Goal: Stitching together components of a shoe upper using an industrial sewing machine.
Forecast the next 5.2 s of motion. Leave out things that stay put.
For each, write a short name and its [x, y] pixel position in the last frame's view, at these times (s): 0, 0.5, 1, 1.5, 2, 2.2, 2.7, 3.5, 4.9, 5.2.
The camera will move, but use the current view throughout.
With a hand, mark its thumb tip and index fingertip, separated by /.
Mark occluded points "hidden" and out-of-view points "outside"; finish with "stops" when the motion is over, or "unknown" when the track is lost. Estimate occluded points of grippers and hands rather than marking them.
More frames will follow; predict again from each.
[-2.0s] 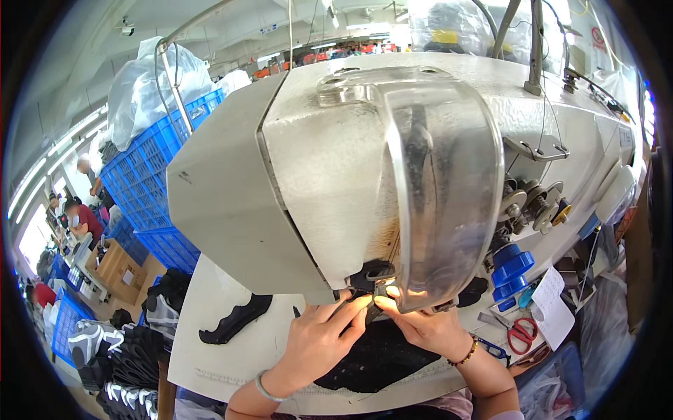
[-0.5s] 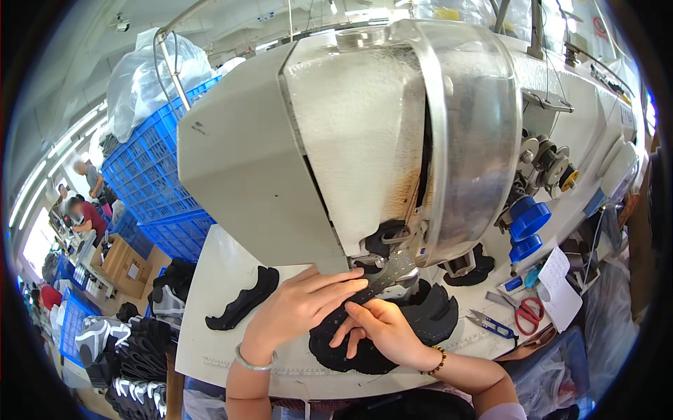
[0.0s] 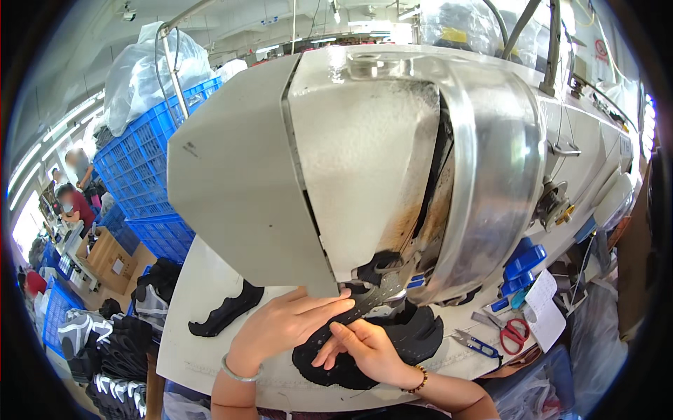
long black scalloped shoe upper piece: [355, 309] [361, 308] [364, 309] [373, 318] [365, 315] [366, 310] [372, 314] [386, 311] [368, 307] [370, 303]
left hand: [327, 320]/[350, 301] [327, 325]/[347, 301] [338, 329]/[354, 303] [351, 334]/[362, 308] [344, 317]/[360, 302] [344, 318]/[360, 304] [346, 324]/[359, 304] [371, 315]/[371, 293] [349, 316]/[359, 309] [353, 316]/[361, 309]
right hand: [337, 328]/[327, 344] [341, 327]/[333, 343] [355, 329]/[341, 338] [370, 333]/[361, 343] [385, 333]/[375, 324] [379, 336]/[373, 331] [392, 335]/[383, 328] [405, 326]/[393, 317] [388, 330]/[378, 323] [389, 330]/[379, 326]

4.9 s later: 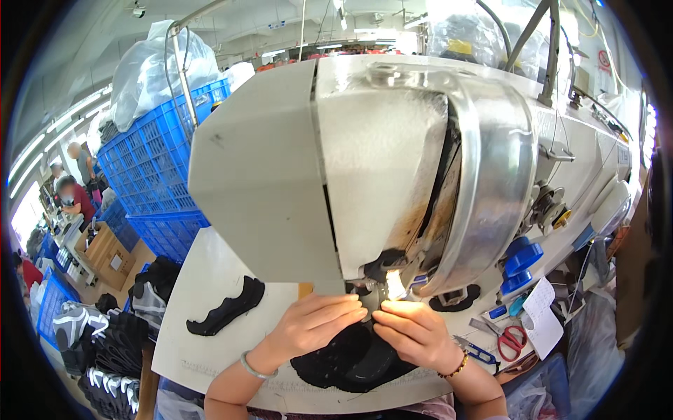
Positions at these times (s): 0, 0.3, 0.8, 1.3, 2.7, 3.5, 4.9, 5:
long black scalloped shoe upper piece: [369, 310] [372, 303] [375, 300] [374, 299] [379, 294] [364, 286] stops
left hand: [350, 318]/[360, 311] [354, 318]/[362, 311] [352, 318]/[365, 302] [353, 313]/[364, 298] [360, 312]/[363, 302] [361, 308]/[365, 297] [358, 308]/[356, 295] [360, 309]/[358, 295]
right hand: [388, 332]/[378, 325] [389, 333]/[380, 329] [393, 334]/[379, 325] [390, 329]/[378, 318] [408, 335]/[388, 317] [396, 321]/[391, 308] [402, 309]/[398, 293] [402, 308]/[399, 289]

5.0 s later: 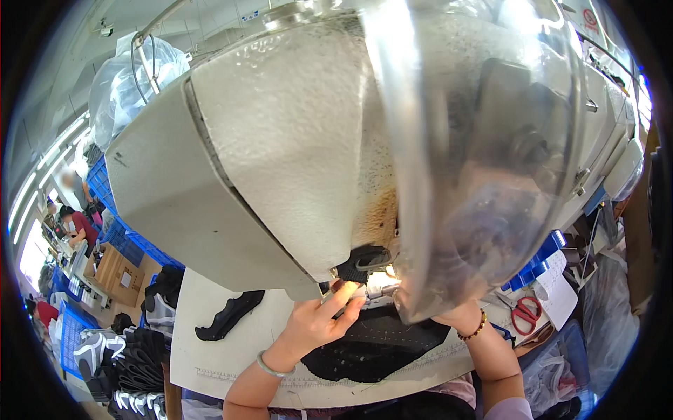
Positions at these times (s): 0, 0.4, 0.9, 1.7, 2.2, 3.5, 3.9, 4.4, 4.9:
long black scalloped shoe upper piece: [354, 277] [356, 272] [354, 274] [272, 295] [229, 303] [224, 333] [231, 306] [233, 313] [233, 313]
long black scalloped shoe upper piece: hidden hidden hidden hidden hidden [374, 329] [379, 324] [379, 324] [399, 323]
left hand: [360, 298]/[355, 284] [360, 295]/[352, 280] [359, 296]/[352, 282] [343, 244]/[358, 261] [234, 316]/[226, 304] [351, 343]/[356, 314] [209, 311]/[207, 299] [291, 317]/[286, 297] [373, 345]/[360, 317]
right hand: [406, 291]/[400, 272] [408, 287]/[399, 281] [415, 300]/[395, 281] [417, 274]/[417, 268] [396, 355]/[384, 351] [392, 333]/[393, 328] [465, 249]/[463, 242] [458, 251]/[456, 239] [422, 310]/[421, 307]

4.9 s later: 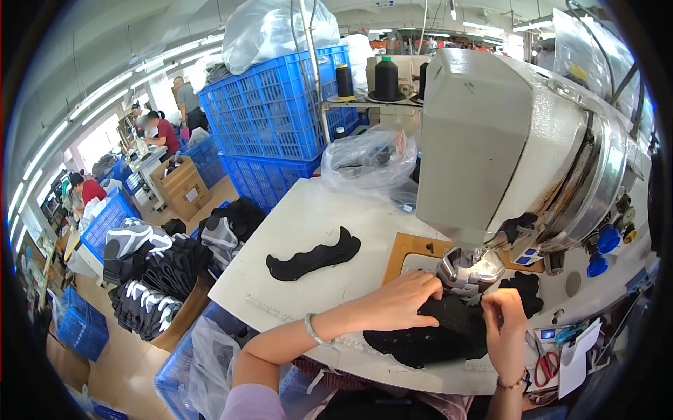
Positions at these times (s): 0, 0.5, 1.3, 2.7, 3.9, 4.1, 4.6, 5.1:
long black scalloped shoe upper piece: [454, 317] [444, 310] [443, 293] stops
small black overlay patch: hidden hidden [445, 307] [460, 273] stops
left hand: [433, 323]/[434, 294] [426, 316]/[430, 284] [438, 321]/[448, 292] [436, 291]/[451, 275] [432, 294]/[450, 280] [432, 295]/[450, 280] [438, 286]/[452, 275] [438, 281]/[452, 271]
right hand: [485, 305]/[486, 302] [520, 311]/[527, 295] [467, 324]/[463, 313] [468, 301]/[463, 291] [471, 300]/[463, 285] [468, 302]/[462, 287] [466, 300]/[463, 283] [470, 298]/[466, 280]

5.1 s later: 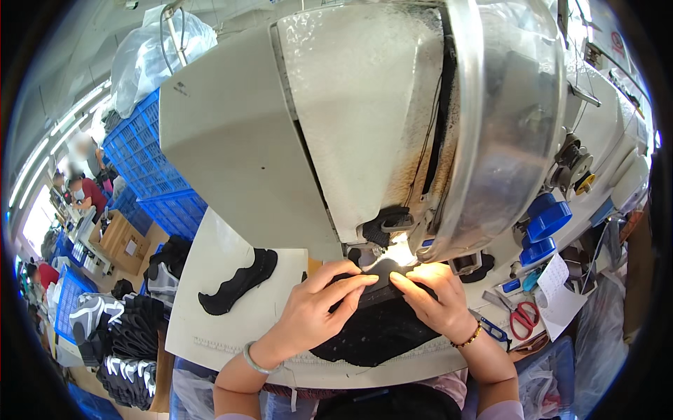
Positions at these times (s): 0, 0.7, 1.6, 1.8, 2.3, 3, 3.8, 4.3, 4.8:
long black scalloped shoe upper piece: [382, 295] [375, 287] [377, 286] [381, 286] [382, 286] [381, 285] [365, 281] [371, 279] [373, 278]
left hand: [360, 289]/[371, 276] [350, 288]/[364, 266] [365, 286]/[367, 264] [369, 283]/[370, 266] [368, 282]/[369, 267] [365, 283]/[366, 267] [336, 291]/[355, 271] [335, 296]/[353, 273] [342, 298]/[357, 276]
right hand: [409, 292]/[394, 278] [399, 284]/[384, 271] [392, 288]/[382, 269] [396, 286]/[387, 268] [398, 281]/[383, 266] [398, 284]/[385, 269] [348, 295]/[348, 322] [347, 297]/[345, 328] [358, 300]/[353, 318]

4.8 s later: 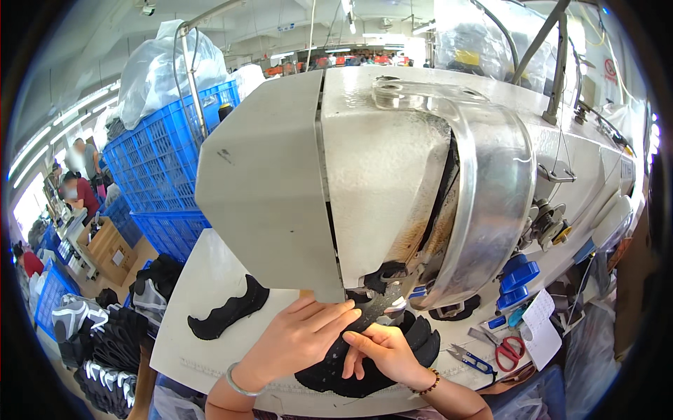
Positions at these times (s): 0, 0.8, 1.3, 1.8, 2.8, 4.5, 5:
long black scalloped shoe upper piece: [365, 315] [368, 327] [364, 324] [371, 327] [370, 325] [357, 325] [374, 328]
left hand: [335, 332]/[351, 313] [346, 331]/[360, 311] [340, 328]/[358, 314] [347, 329]/[360, 313] [351, 321]/[363, 305] [341, 311]/[348, 305] [337, 291]/[333, 308]
right hand: [350, 334]/[344, 351] [369, 346]/[360, 346] [373, 346]/[365, 340] [386, 341]/[378, 339] [388, 340]/[377, 330] [389, 341]/[377, 338] [514, 240]/[487, 249]

